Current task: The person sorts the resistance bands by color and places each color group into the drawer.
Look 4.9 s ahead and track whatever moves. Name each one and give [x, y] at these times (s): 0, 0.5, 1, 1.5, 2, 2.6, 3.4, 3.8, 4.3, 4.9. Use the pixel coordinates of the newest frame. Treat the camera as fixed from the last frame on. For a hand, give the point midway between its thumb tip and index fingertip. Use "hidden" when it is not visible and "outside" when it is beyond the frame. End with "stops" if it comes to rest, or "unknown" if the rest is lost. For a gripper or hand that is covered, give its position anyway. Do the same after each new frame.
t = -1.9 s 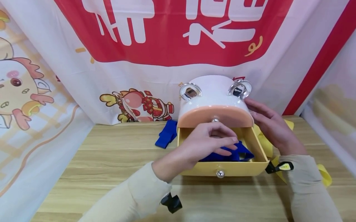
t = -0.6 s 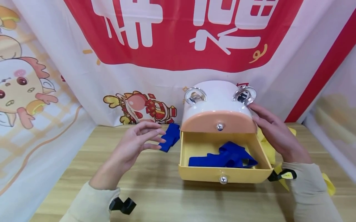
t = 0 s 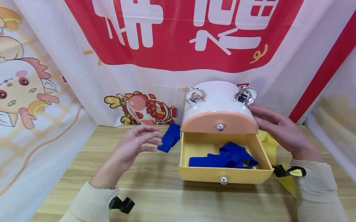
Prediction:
blue resistance band: [170, 138] [170, 138] [170, 138] [170, 137] [172, 137] [169, 136] [180, 122] [217, 134] [259, 149] [240, 152]
left hand: [154, 130] [153, 132] [158, 136] [163, 135] [167, 139] [165, 130] [173, 115] [205, 129] [235, 143] [222, 149]

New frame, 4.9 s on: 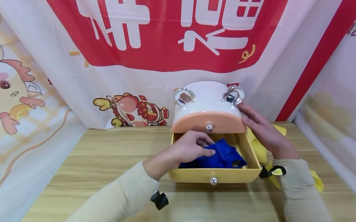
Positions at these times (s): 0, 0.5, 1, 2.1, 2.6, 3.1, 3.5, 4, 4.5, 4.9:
blue resistance band: [222, 154] [214, 153] [214, 153] [214, 153] [214, 153] [214, 153] hidden hidden hidden hidden
yellow drawer: [213, 163] [213, 163] [213, 163] [213, 161] [213, 161] [210, 154] [209, 142] stops
left hand: [212, 150] [203, 151] [202, 151] [212, 177] [212, 181] [208, 166] [207, 147] [204, 157] stops

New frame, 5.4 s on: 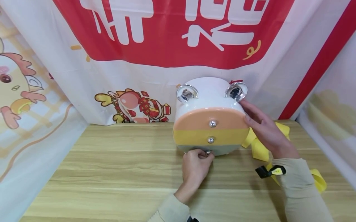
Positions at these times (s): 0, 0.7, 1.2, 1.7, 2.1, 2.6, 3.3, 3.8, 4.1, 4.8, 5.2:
gray-green drawer: [212, 150] [212, 150] [210, 150] [210, 150] [210, 150] [210, 150] [209, 150] [209, 153] [211, 157] [214, 164] [214, 164]
left hand: [209, 155] [208, 155] [204, 159] [171, 110] [189, 98] [188, 101] [181, 105] stops
right hand: [238, 107] [238, 107] [237, 107] [238, 107] [247, 124] [208, 157] [205, 154] [205, 161] [206, 172] [209, 184] [231, 183]

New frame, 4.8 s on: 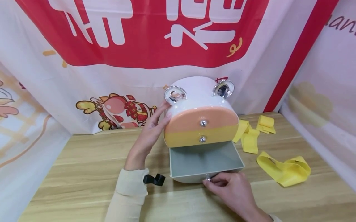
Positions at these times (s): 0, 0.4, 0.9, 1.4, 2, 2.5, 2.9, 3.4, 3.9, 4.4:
yellow resistance band: [285, 170] [285, 170] [285, 170] [278, 169] [273, 168] [270, 167] [271, 167] [273, 160] [257, 141] [214, 150]
right hand: [203, 184] [224, 180] [273, 157] [277, 161] [276, 165] [271, 169] [273, 158] [275, 145] [263, 128] [217, 138]

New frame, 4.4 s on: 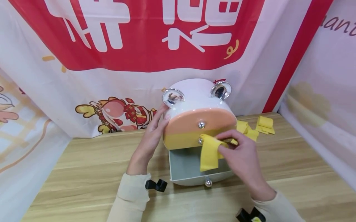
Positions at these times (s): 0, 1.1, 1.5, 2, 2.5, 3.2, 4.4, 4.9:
yellow resistance band: [212, 151] [201, 164] [196, 160] stops
yellow resistance band: [246, 131] [246, 131] [246, 131] [246, 131] [246, 131] [246, 131] [244, 138] [245, 138]
right hand: [215, 140] [208, 157] [212, 155] [223, 146] [246, 133] [251, 133] [239, 135] [243, 130]

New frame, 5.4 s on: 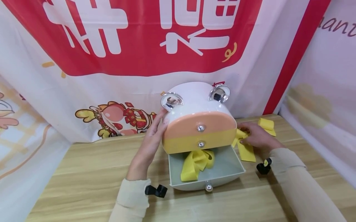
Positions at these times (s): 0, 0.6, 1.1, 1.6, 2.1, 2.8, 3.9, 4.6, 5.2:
yellow resistance band: [243, 142] [244, 141] [253, 137] [257, 137] [256, 133] [222, 145] [206, 161] [209, 164] [207, 165]
right hand: [234, 135] [242, 137] [256, 133] [258, 128] [257, 122] [221, 135] [200, 164] [212, 156] [211, 160]

